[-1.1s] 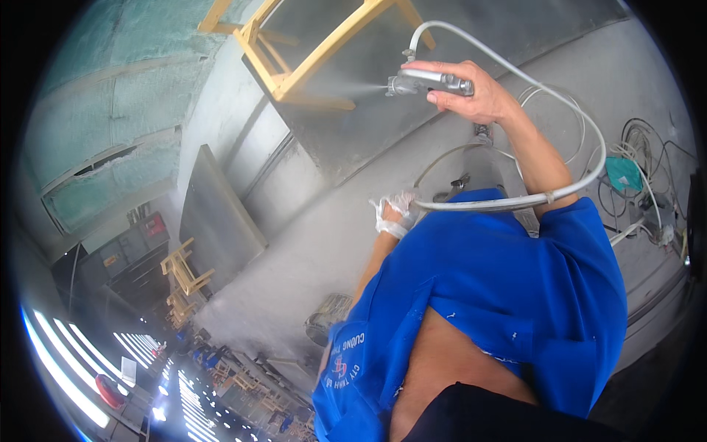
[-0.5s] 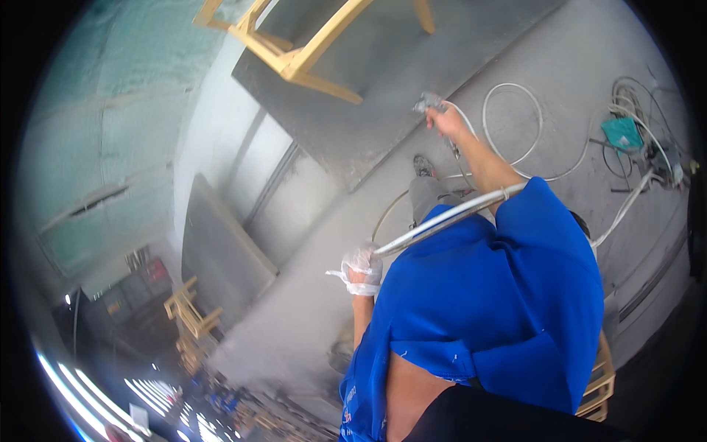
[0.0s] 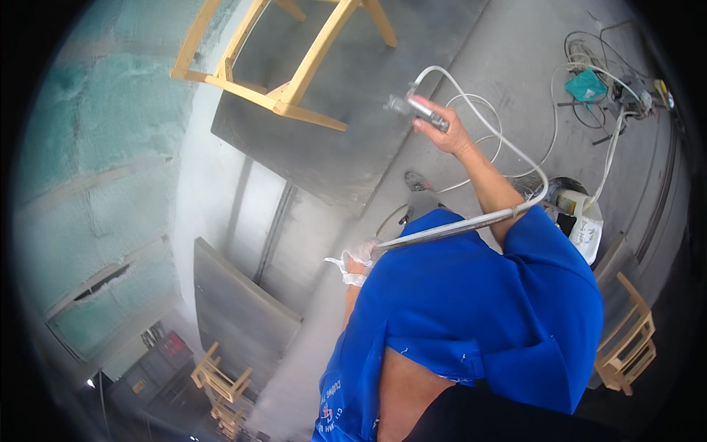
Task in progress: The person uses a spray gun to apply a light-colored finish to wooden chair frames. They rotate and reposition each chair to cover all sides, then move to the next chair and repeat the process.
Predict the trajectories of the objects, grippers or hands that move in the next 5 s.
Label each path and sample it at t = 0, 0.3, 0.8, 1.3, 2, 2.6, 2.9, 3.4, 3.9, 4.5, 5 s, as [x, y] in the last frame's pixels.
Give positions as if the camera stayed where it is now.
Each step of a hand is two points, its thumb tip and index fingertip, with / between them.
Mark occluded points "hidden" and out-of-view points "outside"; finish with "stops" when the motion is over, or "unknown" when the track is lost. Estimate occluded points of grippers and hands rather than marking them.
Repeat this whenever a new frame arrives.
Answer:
metal spray gun: [420, 110] [423, 118] [423, 131] [383, 185] [356, 189] [283, 153] [262, 148] [258, 143] outside outside outside
white spray hose bundle: [470, 224] [448, 224] [392, 232] [380, 277] [336, 282] [277, 247] [278, 251] [300, 268] [345, 219] [346, 147] [326, 132]
left hand: [385, 252]/[379, 243] [363, 260]/[359, 250] [329, 292]/[327, 282] [307, 285]/[307, 276] [276, 273]/[279, 269] [232, 265]/[235, 263] [229, 261]/[232, 259] [239, 243]/[242, 240] [248, 205]/[251, 202] [250, 199]/[252, 195] [249, 196]/[250, 193]
right hand: [416, 124]/[409, 99] [420, 128]/[415, 112] [417, 128]/[419, 126] [374, 189]/[374, 181] [343, 194]/[358, 180] [272, 153]/[282, 148] [253, 150]/[258, 144] [245, 149]/[259, 118] [333, 0]/outside outside [171, 15]/[182, 3]

